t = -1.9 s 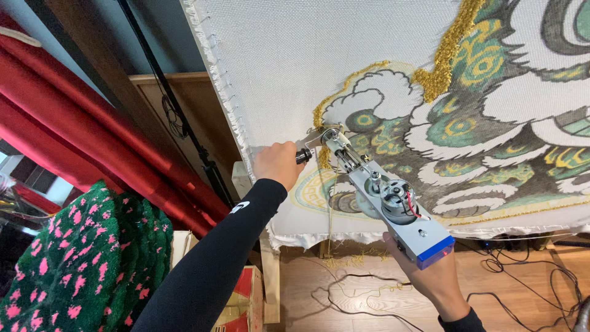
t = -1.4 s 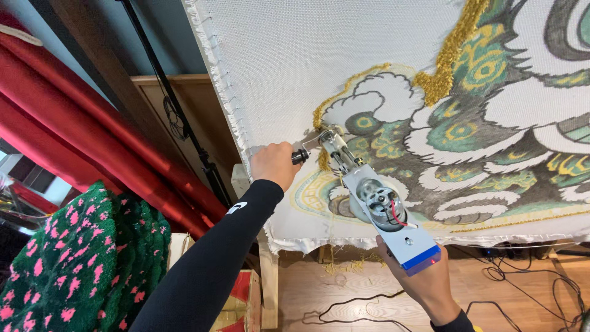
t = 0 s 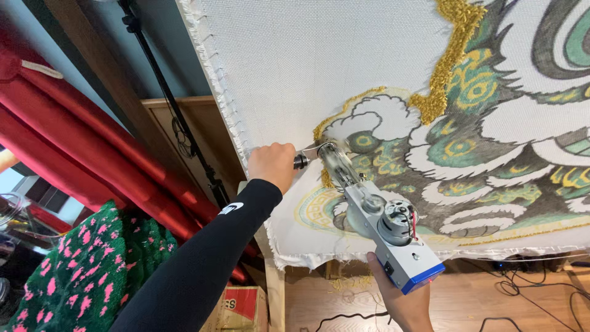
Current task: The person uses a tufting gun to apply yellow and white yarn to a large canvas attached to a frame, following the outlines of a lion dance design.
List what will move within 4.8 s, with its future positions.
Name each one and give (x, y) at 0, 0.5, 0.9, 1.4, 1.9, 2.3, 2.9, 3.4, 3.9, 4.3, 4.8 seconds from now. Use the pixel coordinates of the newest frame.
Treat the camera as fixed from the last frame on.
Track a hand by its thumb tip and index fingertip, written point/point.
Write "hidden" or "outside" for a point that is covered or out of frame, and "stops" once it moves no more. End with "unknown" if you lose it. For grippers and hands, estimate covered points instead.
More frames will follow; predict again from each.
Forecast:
silver and blue tufting gun: (383, 221) (382, 221) (384, 219) (387, 220) (389, 216) (389, 208) (420, 228) (472, 259) (474, 272) (443, 258) (426, 240)
yellow yarn strand: (337, 240) (337, 240) (337, 240) (337, 240) (337, 240) (337, 240) (337, 240) (396, 272) (404, 280) (369, 268) (344, 249)
left hand: (295, 170)/(285, 163) (296, 168)/(284, 160) (296, 166)/(283, 158) (295, 163)/(285, 154) (295, 158)/(284, 149) (295, 150)/(285, 141) (333, 192)/(333, 187) (390, 215)/(384, 215) (387, 228)/(385, 227) (369, 228)/(367, 230) (349, 220)/(346, 225)
right hand: (370, 258)/(380, 256) (371, 256)/(380, 252) (371, 254)/(382, 251) (372, 253)/(380, 253) (372, 252)/(379, 257) (371, 245)/(377, 253) (410, 264)/(405, 251) (473, 303)/(457, 291) (478, 319)/(456, 300) (445, 301)/(429, 290) (422, 280)/(410, 273)

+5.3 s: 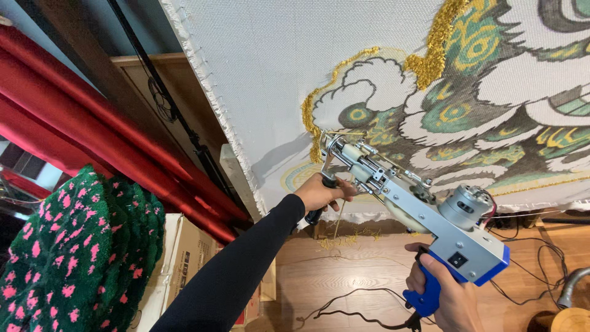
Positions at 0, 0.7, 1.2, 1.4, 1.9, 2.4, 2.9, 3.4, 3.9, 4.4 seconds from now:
silver and blue tufting gun: (424, 217) (419, 205) (380, 183) (376, 181) (376, 179) (378, 177) (380, 180) (380, 180) stops
yellow yarn strand: (340, 217) (330, 214) (333, 204) (333, 204) (333, 204) (333, 204) hidden hidden hidden hidden
left hand: (351, 190)/(354, 191) (350, 181)/(342, 186) (312, 164)/(300, 169) (299, 153)/(288, 155) (293, 148)/(283, 150) (292, 146)/(280, 148) (289, 147)/(281, 145) (290, 143)/(280, 140) stops
right hand: (423, 257)/(410, 248) (416, 242)/(405, 237) (380, 223)/(388, 208) (384, 225)/(393, 207) (379, 220)/(385, 208) (377, 216)/(383, 206) (374, 215)/(381, 206) (372, 217)/(382, 211) (371, 214)/(376, 225) (368, 216)/(367, 225)

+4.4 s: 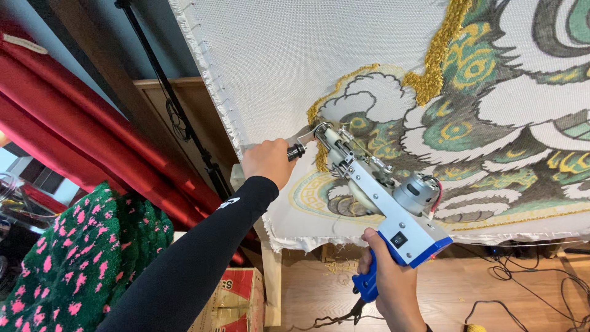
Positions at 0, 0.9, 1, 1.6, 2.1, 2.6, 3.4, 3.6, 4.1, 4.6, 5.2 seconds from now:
silver and blue tufting gun: (381, 203) (381, 195) (380, 195) (381, 192) (384, 193) (385, 194) (385, 196) (388, 196) (393, 190) (400, 193) (467, 226)
left hand: (296, 158)/(283, 157) (294, 161)/(287, 158) (296, 160)/(288, 158) (292, 157)/(284, 153) (293, 150)/(279, 147) (293, 152)/(279, 149) (293, 151)/(280, 149) (293, 151)/(280, 148) (296, 151)/(286, 147) (304, 162)/(292, 161) (392, 210)/(388, 199)
right hand: (369, 233)/(369, 242) (376, 234)/(382, 225) (377, 235)/(384, 228) (378, 231)/(385, 221) (374, 231)/(385, 229) (375, 229)/(382, 235) (373, 227)/(368, 235) (375, 226)/(364, 237) (384, 221)/(368, 234) (389, 232)/(371, 232) (481, 301)/(456, 271)

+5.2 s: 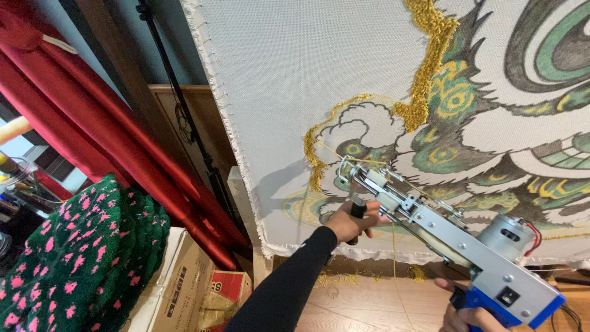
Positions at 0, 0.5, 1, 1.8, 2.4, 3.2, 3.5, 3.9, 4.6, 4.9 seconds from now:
silver and blue tufting gun: (452, 240) (478, 243) (542, 242) (398, 182) (355, 262) (305, 218) (378, 222) (514, 270) (506, 264) (463, 250)
yellow yarn strand: (394, 249) (394, 249) (394, 249) outside outside (497, 280) (343, 301) stops
left hand: (380, 219)/(378, 209) (397, 213)/(399, 209) (423, 223)/(426, 221) (301, 200)/(296, 199) (282, 261)/(280, 260) (230, 226)/(225, 224) (284, 217)/(281, 230) (378, 237)/(378, 241) (383, 221)/(381, 225) (366, 212)/(364, 204)
right hand: (462, 315)/(440, 284) (489, 309)/(479, 280) outside/(542, 302) outside unknown

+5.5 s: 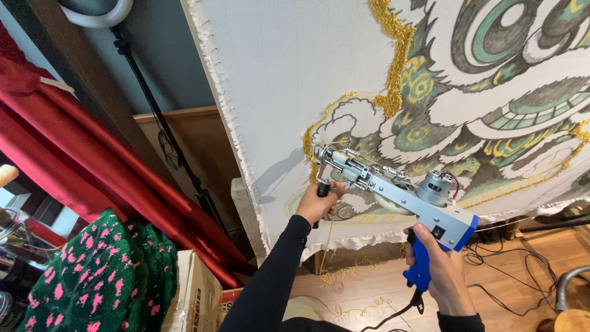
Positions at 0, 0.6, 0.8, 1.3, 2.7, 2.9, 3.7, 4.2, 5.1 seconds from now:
silver and blue tufting gun: (404, 201) (402, 200) (401, 198) (385, 193) (364, 188) (365, 187) (389, 203) (426, 207) (404, 193)
yellow yarn strand: (329, 238) (332, 235) (329, 233) (324, 230) hidden hidden (327, 232) (348, 234) (327, 224)
left hand: (341, 192)/(340, 190) (342, 189)/(338, 188) (342, 188)/(337, 188) (332, 181)/(330, 181) (298, 166)/(284, 160) (299, 167)/(285, 161) (331, 186)/(326, 187) (360, 189)/(362, 189) (350, 187)/(350, 188)
right hand: (418, 228)/(411, 232) (415, 226)/(406, 232) (413, 223)/(408, 229) (393, 217)/(391, 220) (363, 213)/(349, 222) (365, 211)/(351, 222) (388, 246)/(373, 235) (435, 259)/(415, 244) (414, 240)/(400, 224)

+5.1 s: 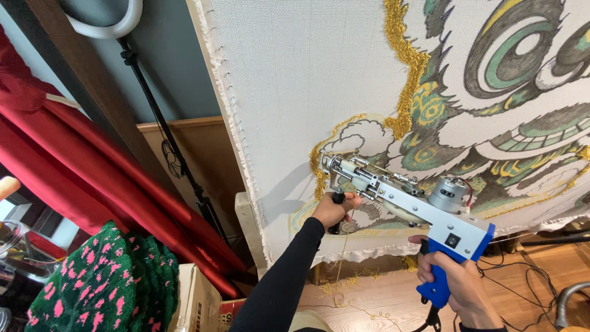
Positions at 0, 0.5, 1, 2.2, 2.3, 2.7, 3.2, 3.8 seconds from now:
silver and blue tufting gun: (415, 208) (380, 192) (379, 191) (378, 197) (378, 198) (380, 197) (379, 193) (384, 192)
left hand: (360, 200)/(358, 200) (336, 178)/(331, 187) (334, 174)/(334, 177) (328, 172)/(321, 181) (327, 172)/(317, 183) (327, 171)/(316, 184) (323, 168)/(311, 185) (325, 168)/(314, 179)
right hand: (427, 258)/(411, 240) (398, 236)/(402, 212) (395, 235)/(397, 210) (378, 237)/(376, 231) (375, 239)/(374, 232) stops

